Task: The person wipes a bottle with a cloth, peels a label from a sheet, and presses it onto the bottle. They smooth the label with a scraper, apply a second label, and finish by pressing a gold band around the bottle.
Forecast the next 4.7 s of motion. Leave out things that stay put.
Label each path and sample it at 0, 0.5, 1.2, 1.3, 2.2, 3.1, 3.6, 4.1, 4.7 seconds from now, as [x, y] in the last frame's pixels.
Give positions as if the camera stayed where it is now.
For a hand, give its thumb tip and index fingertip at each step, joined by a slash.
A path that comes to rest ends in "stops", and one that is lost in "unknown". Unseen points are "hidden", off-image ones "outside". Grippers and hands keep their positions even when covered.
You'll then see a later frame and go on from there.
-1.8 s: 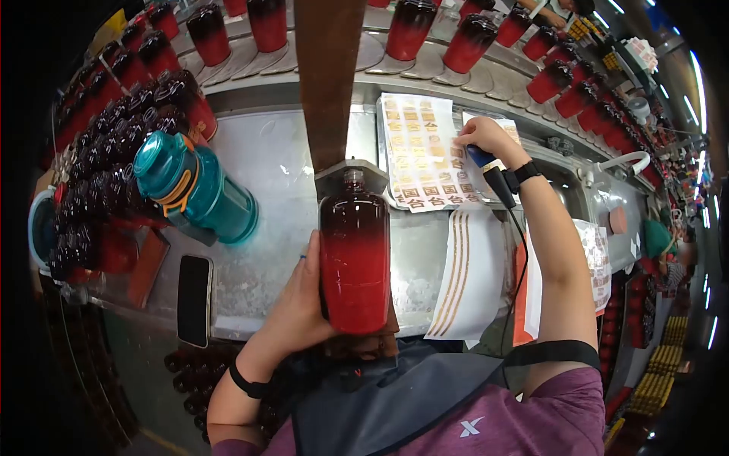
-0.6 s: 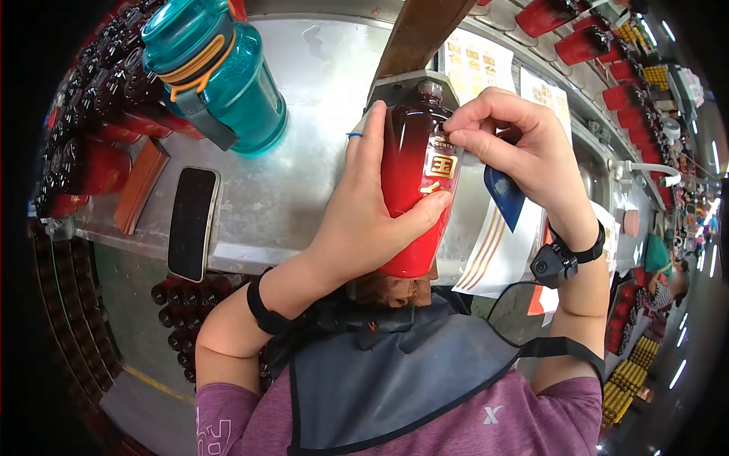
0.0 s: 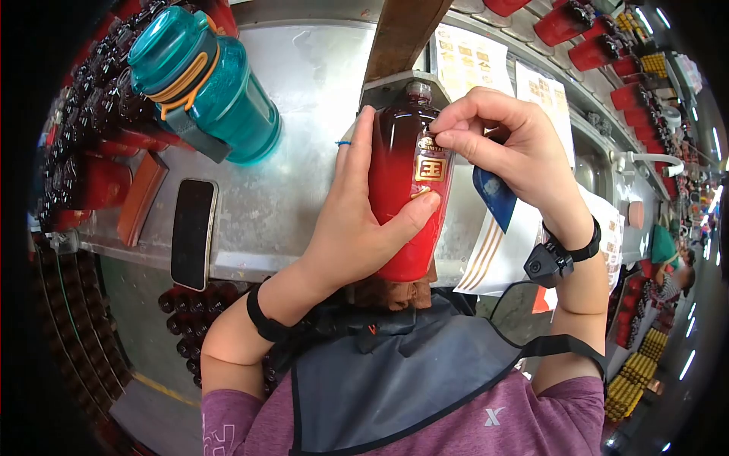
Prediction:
blue plastic scraper: [496, 197] [499, 197] [515, 213] [522, 213] [604, 176] [485, 209] [480, 205] stops
gold logo and character label: [429, 169] [430, 169] [438, 180] [448, 176] hidden [435, 172] [431, 168] stops
left hand: [421, 203]/[370, 111] [431, 205]/[364, 112] [432, 206]/[364, 113] [432, 205]/[366, 112] [403, 188]/[362, 124] [416, 200]/[367, 120] [419, 200]/[369, 120] [426, 199]/[365, 123] unknown
right hand: [446, 139]/[441, 133] [446, 138]/[439, 133] [457, 150]/[450, 144] [469, 149]/[460, 142] [605, 136]/[605, 132] [451, 144]/[445, 133] [446, 140]/[440, 130] stops

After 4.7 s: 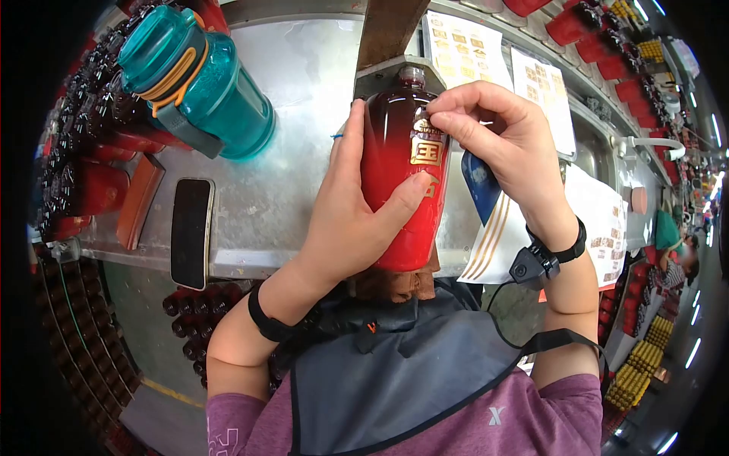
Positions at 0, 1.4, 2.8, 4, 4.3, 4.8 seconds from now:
red and black glass bottle: hidden [417, 172] [419, 171] [420, 163] [419, 159] [422, 152]
blue plastic scraper: [481, 186] [484, 182] [484, 186] [491, 118] [488, 123] [486, 113]
right hand: [441, 120]/[432, 111] [443, 114]/[445, 90] [441, 129]/[434, 99] [496, 115]/[485, 86] [492, 117]/[480, 93] [492, 108]/[477, 84]

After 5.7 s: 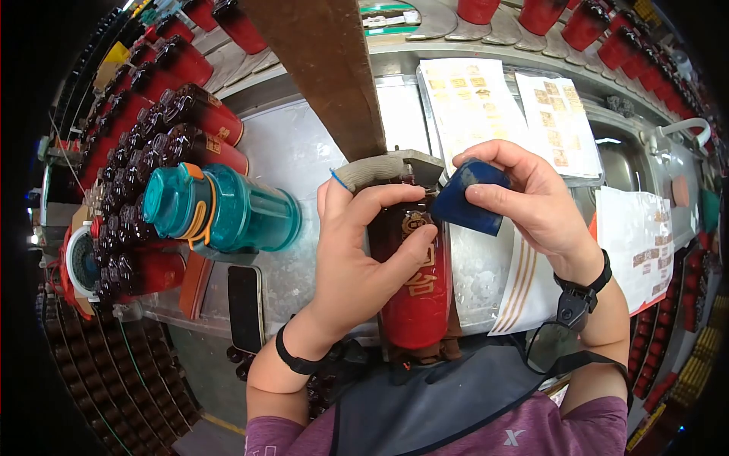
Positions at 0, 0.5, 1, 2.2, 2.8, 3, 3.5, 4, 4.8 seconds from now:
blue plastic scraper: [472, 197] [463, 195] [474, 181] [486, 199] [482, 211] [477, 208] [493, 198] [498, 195] [503, 190]
left hand: [422, 235]/[418, 197] [420, 234]/[414, 200] [413, 215]/[411, 190] [425, 219]/[418, 190] [406, 237]/[418, 217] [405, 244]/[419, 222] [430, 271]/[434, 231] [426, 299]/[421, 251] [423, 288]/[412, 221]
right hand: [473, 192]/[457, 162] [459, 196]/[441, 164] [476, 173]/[460, 146] [485, 194]/[473, 160] [483, 203]/[471, 175] [482, 196]/[469, 171] [496, 186]/[486, 160] [504, 174]/[494, 154] [510, 178]/[502, 152]

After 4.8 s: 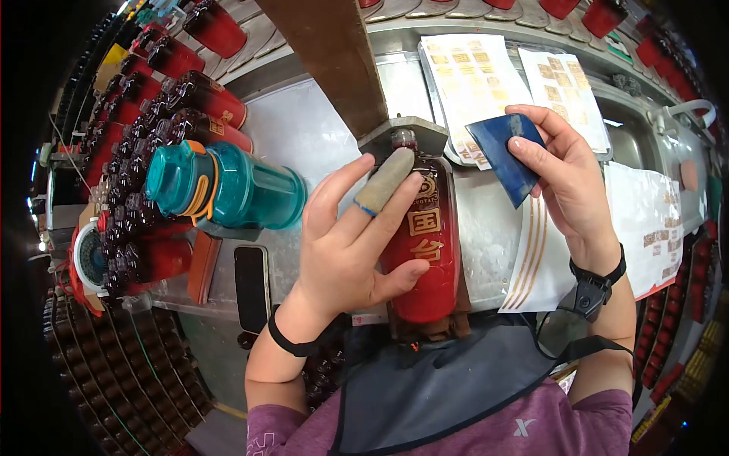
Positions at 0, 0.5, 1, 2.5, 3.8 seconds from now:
blue plastic scraper: [508, 154] [477, 185] [435, 224] [423, 276] [408, 263]
left hand: [429, 254]/[415, 184] [434, 298]/[429, 241] [429, 324]/[363, 209] [436, 328]/[369, 209] [438, 332]/[366, 209]

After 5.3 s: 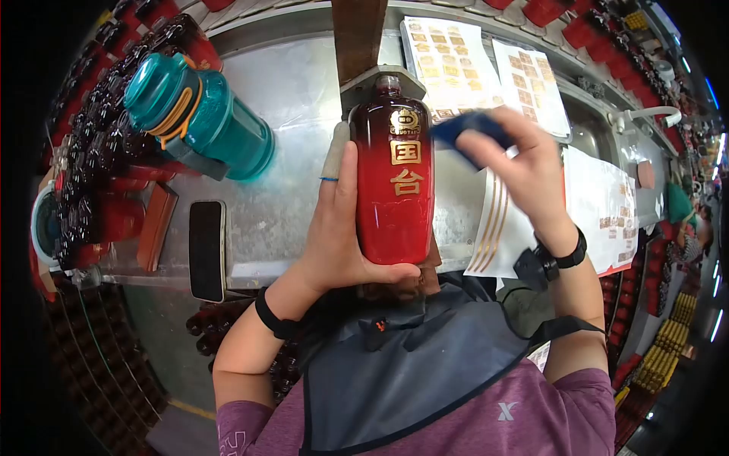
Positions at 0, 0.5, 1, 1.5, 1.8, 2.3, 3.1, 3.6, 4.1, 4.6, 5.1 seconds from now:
red and black glass bottle: [393, 180] [374, 177] [349, 173] [358, 172] [355, 171] [395, 176] stops
blue plastic scraper: [470, 136] [604, 148] [618, 252] [618, 239] [617, 232] [601, 255] [555, 261] [509, 266] [487, 250] stops
gold logo and character label: [406, 153] [380, 152] [345, 145] [356, 142] [355, 141] [402, 150] stops
gold band label with green seal: hidden hidden [607, 224] [604, 215] [605, 207] [578, 219] [422, 312] [439, 230] [412, 213] stops
left hand: [412, 273]/[348, 145] [399, 258]/[393, 182] [392, 247]/[375, 178] [407, 252]/[394, 179] [404, 251]/[391, 179] [469, 312]/[466, 224] [411, 327]/[421, 302] [346, 236]/[341, 229] [321, 209]/[324, 213] stops
right hand: [467, 148]/[467, 130] [616, 137]/[606, 125] [610, 231]/[614, 221] [604, 220]/[608, 212] [604, 209]/[607, 207] [582, 230]/[587, 219] [444, 320]/[437, 299] [454, 241]/[461, 239] [436, 210]/[442, 213] [430, 210]/[445, 215] [430, 209]/[445, 214]

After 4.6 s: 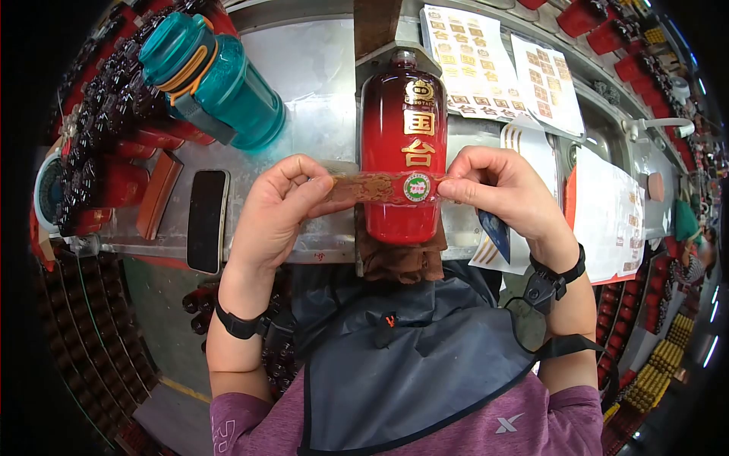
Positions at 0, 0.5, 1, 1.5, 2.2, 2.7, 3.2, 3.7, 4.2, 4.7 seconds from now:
gold logo and character label: [419, 123] [419, 123] [419, 123] [419, 123] [416, 123] [416, 123] [403, 123] [395, 122] [381, 123] [380, 122]
gold band label with green seal: [417, 187] [416, 186] [417, 186] [414, 187] [415, 187] [413, 187] [403, 187] [393, 187] [383, 186] [386, 186]
left hand: [324, 177]/[326, 181] [325, 177]/[326, 182] [331, 173]/[333, 177] [370, 170]/[339, 113] [423, 187]/[369, 112] [420, 186]/[367, 113] [406, 180]/[365, 113] [428, 194]/[362, 108] [413, 190]/[366, 107] [415, 185]/[377, 109]
right hand: [440, 187]/[455, 194] [439, 186]/[455, 193] [437, 184]/[456, 196] [439, 189]/[454, 196] [442, 188]/[446, 195] [439, 185]/[449, 195] [448, 188]/[449, 192] [455, 187]/[454, 189] [452, 186]/[450, 193] [459, 189]/[458, 195]

